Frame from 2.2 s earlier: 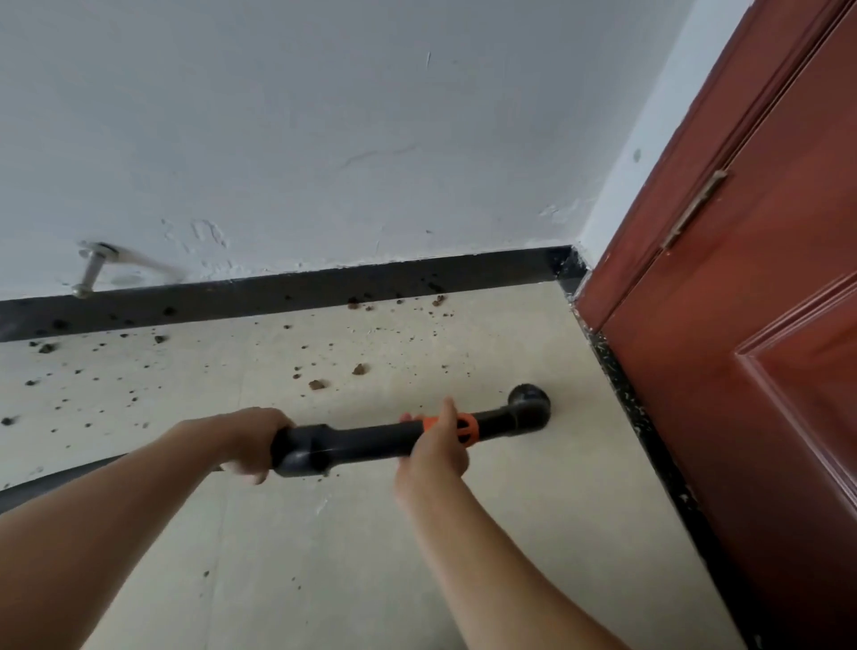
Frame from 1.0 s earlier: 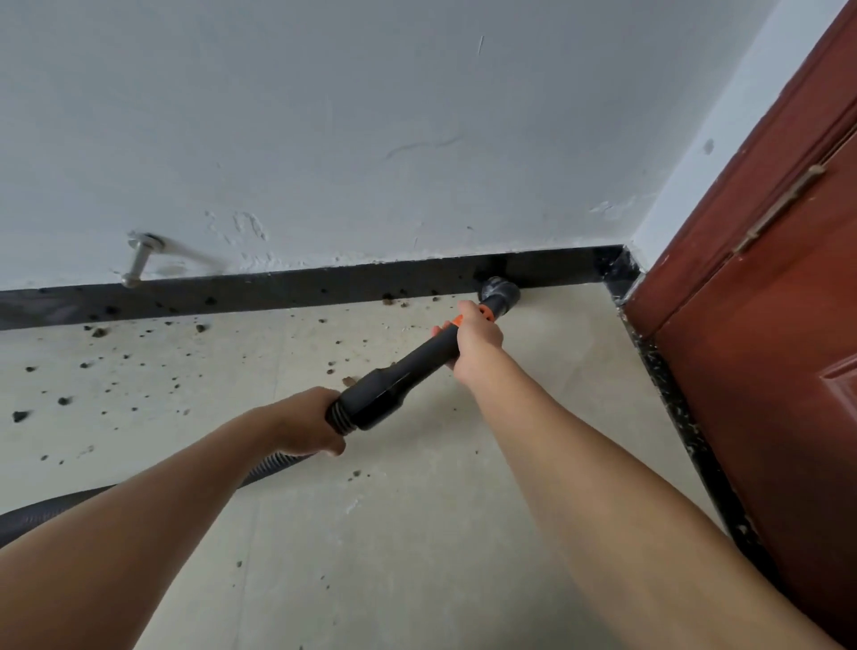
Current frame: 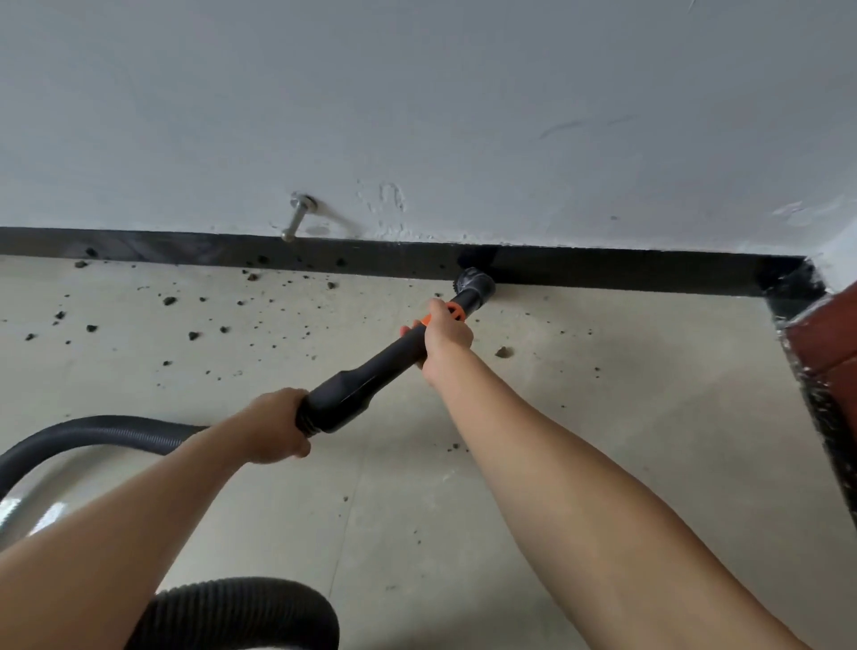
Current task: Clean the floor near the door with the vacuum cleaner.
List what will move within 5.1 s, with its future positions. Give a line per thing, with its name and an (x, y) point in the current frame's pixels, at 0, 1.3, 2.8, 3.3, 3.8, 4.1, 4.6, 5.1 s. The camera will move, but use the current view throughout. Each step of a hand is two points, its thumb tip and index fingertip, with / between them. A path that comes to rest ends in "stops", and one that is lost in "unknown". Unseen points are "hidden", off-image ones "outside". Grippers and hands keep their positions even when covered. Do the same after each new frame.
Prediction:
black vacuum wand with orange collar and hose: (404, 352) (518, 408) (406, 429) (383, 421) (449, 375) (446, 363) (405, 380) (309, 411)
left hand: (302, 449)/(312, 423) (375, 446)/(396, 427) (263, 445)/(274, 446) (254, 442)/(288, 420) (342, 427)/(361, 399) (345, 392)/(353, 364) (313, 372)/(321, 350) (193, 403)/(210, 373)
right hand: (421, 303)/(426, 321) (564, 367)/(557, 387) (449, 389)/(441, 409) (498, 439)/(508, 407) (516, 374)/(521, 362) (517, 369)/(517, 361) (473, 387)/(472, 382) (374, 415)/(376, 406)

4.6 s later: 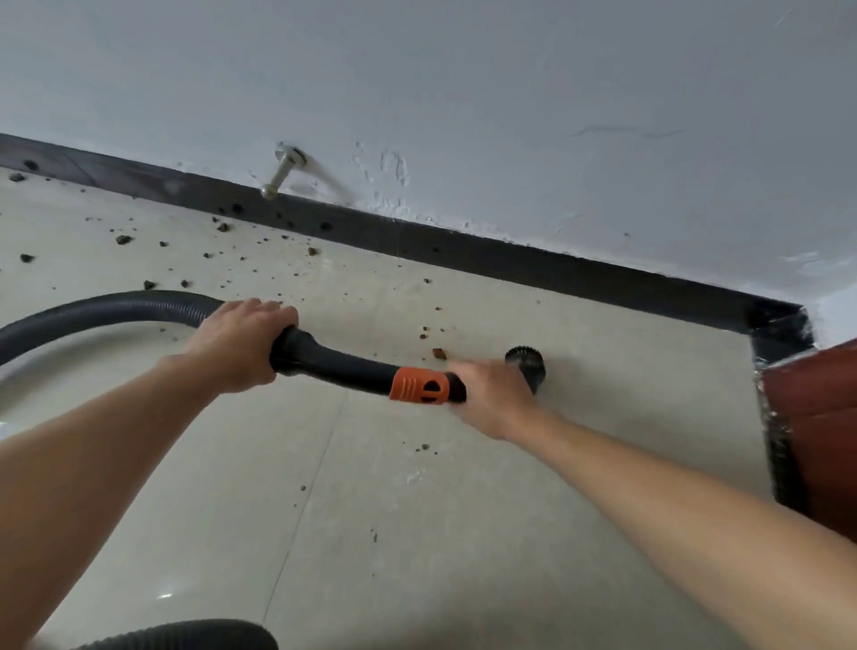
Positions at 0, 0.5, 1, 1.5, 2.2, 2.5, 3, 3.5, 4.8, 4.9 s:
black vacuum wand with orange collar and hose: (383, 378) (274, 400) (296, 353) (313, 307) (214, 411) (159, 378) (192, 380) (274, 351) (258, 287) (199, 311)
left hand: (283, 358)/(294, 334) (142, 377)/(163, 345) (167, 338)/(181, 320) (186, 320)/(197, 293) (107, 356)/(111, 337) (0, 360)/outside (60, 349)/(75, 311) (140, 331)/(158, 302) (125, 283)/(122, 255) (46, 319)/(41, 288)
right hand: (453, 394)/(453, 389) (345, 412)/(349, 402) (362, 372)/(363, 365) (382, 320)/(379, 312) (297, 444)/(294, 432) (248, 381)/(246, 369) (272, 416)/(264, 403) (347, 379)/(342, 372) (333, 304)/(327, 301) (283, 323)/(277, 318)

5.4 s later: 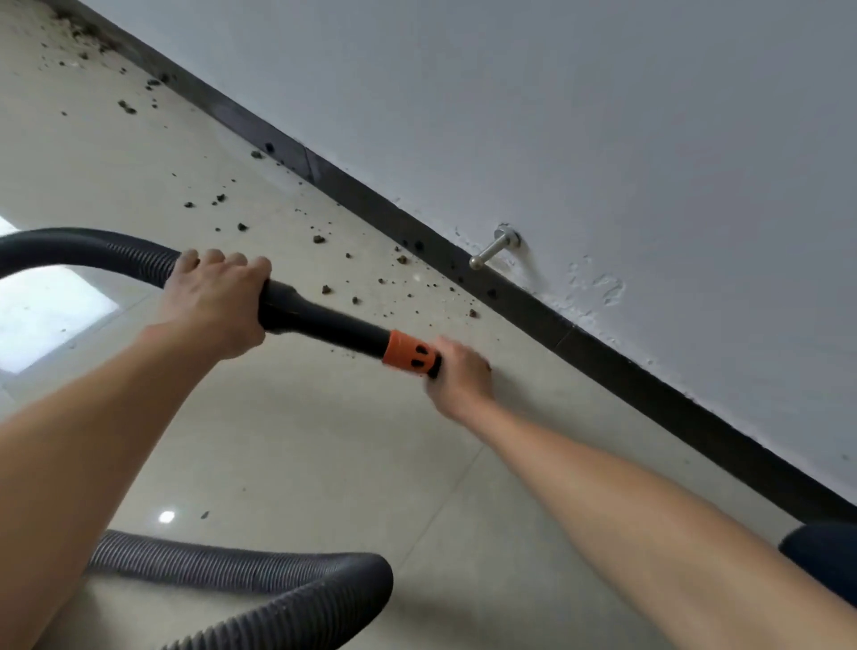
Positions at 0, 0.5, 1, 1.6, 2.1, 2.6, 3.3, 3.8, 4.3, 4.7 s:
black vacuum wand with orange collar and hose: (376, 342) (431, 305) (351, 284) (330, 305) (317, 358) (347, 345) (484, 363) (477, 342) (627, 450) (526, 385)
left hand: (266, 315)/(262, 289) (323, 286)/(327, 255) (242, 301)/(233, 274) (212, 294)/(206, 271) (210, 311)/(215, 291) (225, 323)/(231, 299) (388, 322)/(400, 300) (376, 329)/(379, 301) (529, 406)/(540, 377) (430, 367)/(440, 338)
right hand: (438, 373)/(433, 368) (485, 334)/(483, 331) (415, 288)/(408, 288) (398, 325)/(393, 318) (382, 399)/(379, 390) (414, 375)/(411, 368) (541, 403)/(538, 397) (531, 371)/(531, 360) (681, 494)/(687, 485) (584, 415)/(587, 403)

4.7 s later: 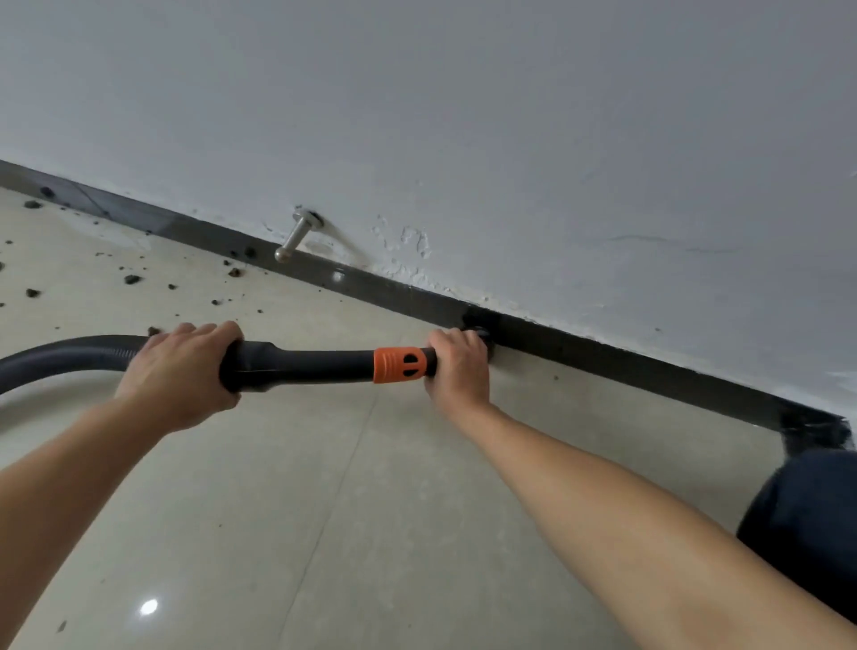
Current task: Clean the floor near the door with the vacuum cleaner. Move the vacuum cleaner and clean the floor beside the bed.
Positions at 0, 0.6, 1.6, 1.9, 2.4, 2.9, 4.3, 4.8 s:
black vacuum wand with orange collar and hose: (362, 365) (29, 342) hidden hidden hidden hidden hidden hidden
left hand: (242, 383)/(241, 351) outside unknown
right hand: (439, 372)/(435, 360) (60, 410)/(74, 379) unknown

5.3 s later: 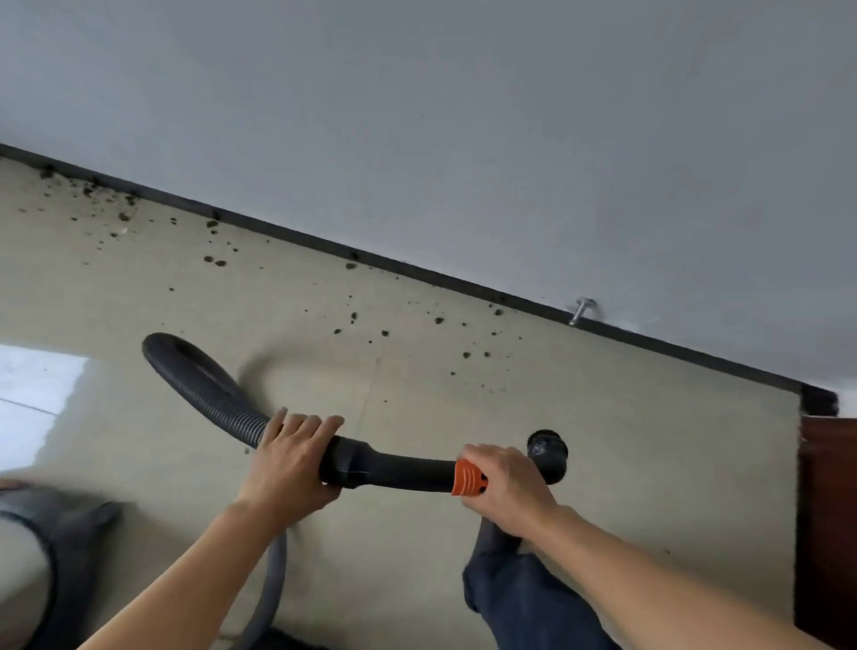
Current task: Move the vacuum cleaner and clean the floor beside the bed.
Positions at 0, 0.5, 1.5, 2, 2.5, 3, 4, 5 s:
black vacuum wand with orange collar and hose: (441, 476) (445, 457) (440, 382) (526, 341) (432, 336) (475, 335) (371, 420) (420, 369)
left hand: (337, 495)/(337, 435) (396, 475)/(397, 465) (411, 379)/(412, 378) (494, 350)/(494, 342) (393, 357)/(395, 348) (441, 345)/(440, 337) (335, 411)/(346, 406) (383, 379)/(384, 374)
right hand: (459, 489)/(462, 471) (476, 455)/(477, 445) (465, 394)/(467, 389) (550, 344)/(548, 341) (454, 332)/(455, 325) (499, 335)/(500, 331) (400, 451)/(405, 439) (451, 370)/(452, 370)

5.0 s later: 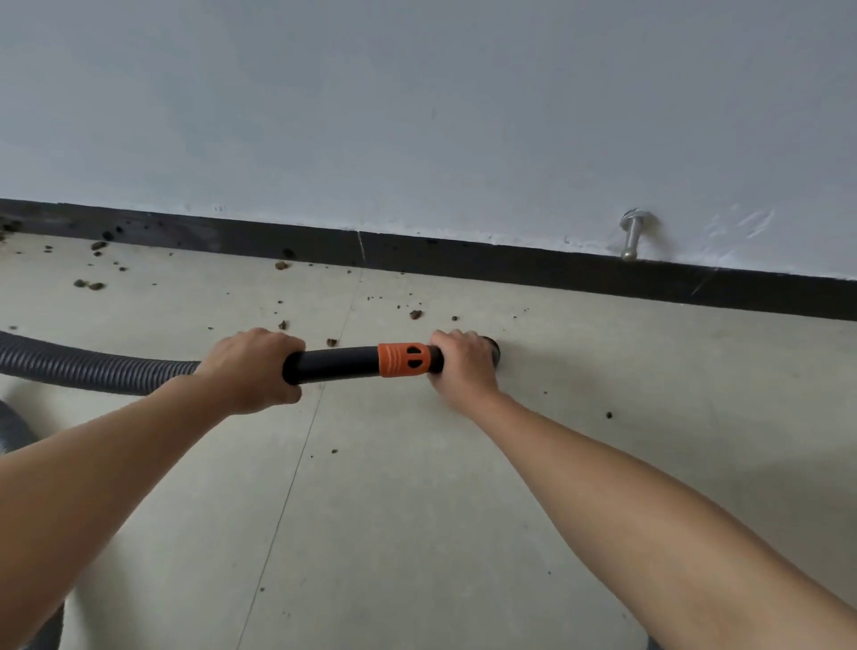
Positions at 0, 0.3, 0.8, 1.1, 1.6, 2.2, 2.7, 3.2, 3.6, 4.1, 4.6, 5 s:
black vacuum wand with orange collar and hose: (371, 360) (339, 357) (370, 353) (497, 363) (435, 329) (335, 411) (343, 374) (345, 313) (324, 310) (403, 290) (323, 312) (304, 308)
left hand: (297, 381)/(297, 369) (270, 375)/(267, 366) (315, 353)/(317, 347) (434, 354)/(439, 347) (381, 351)/(372, 339) (265, 456)/(266, 441) (271, 410)/(267, 390) (292, 337)/(278, 322) (278, 342)/(260, 328) (349, 302)/(341, 289) (275, 343)/(261, 330) (259, 342)/(246, 327)
right hand: (432, 364)/(433, 360) (404, 358)/(403, 350) (447, 373)/(447, 367) (561, 395)/(562, 393) (494, 328)/(491, 325) (408, 389)/(397, 375) (411, 360)/(405, 351) (396, 299)/(388, 294) (375, 293)/(364, 289) (456, 289)/(449, 286) (373, 296)/(362, 290) (359, 294)/(349, 288)

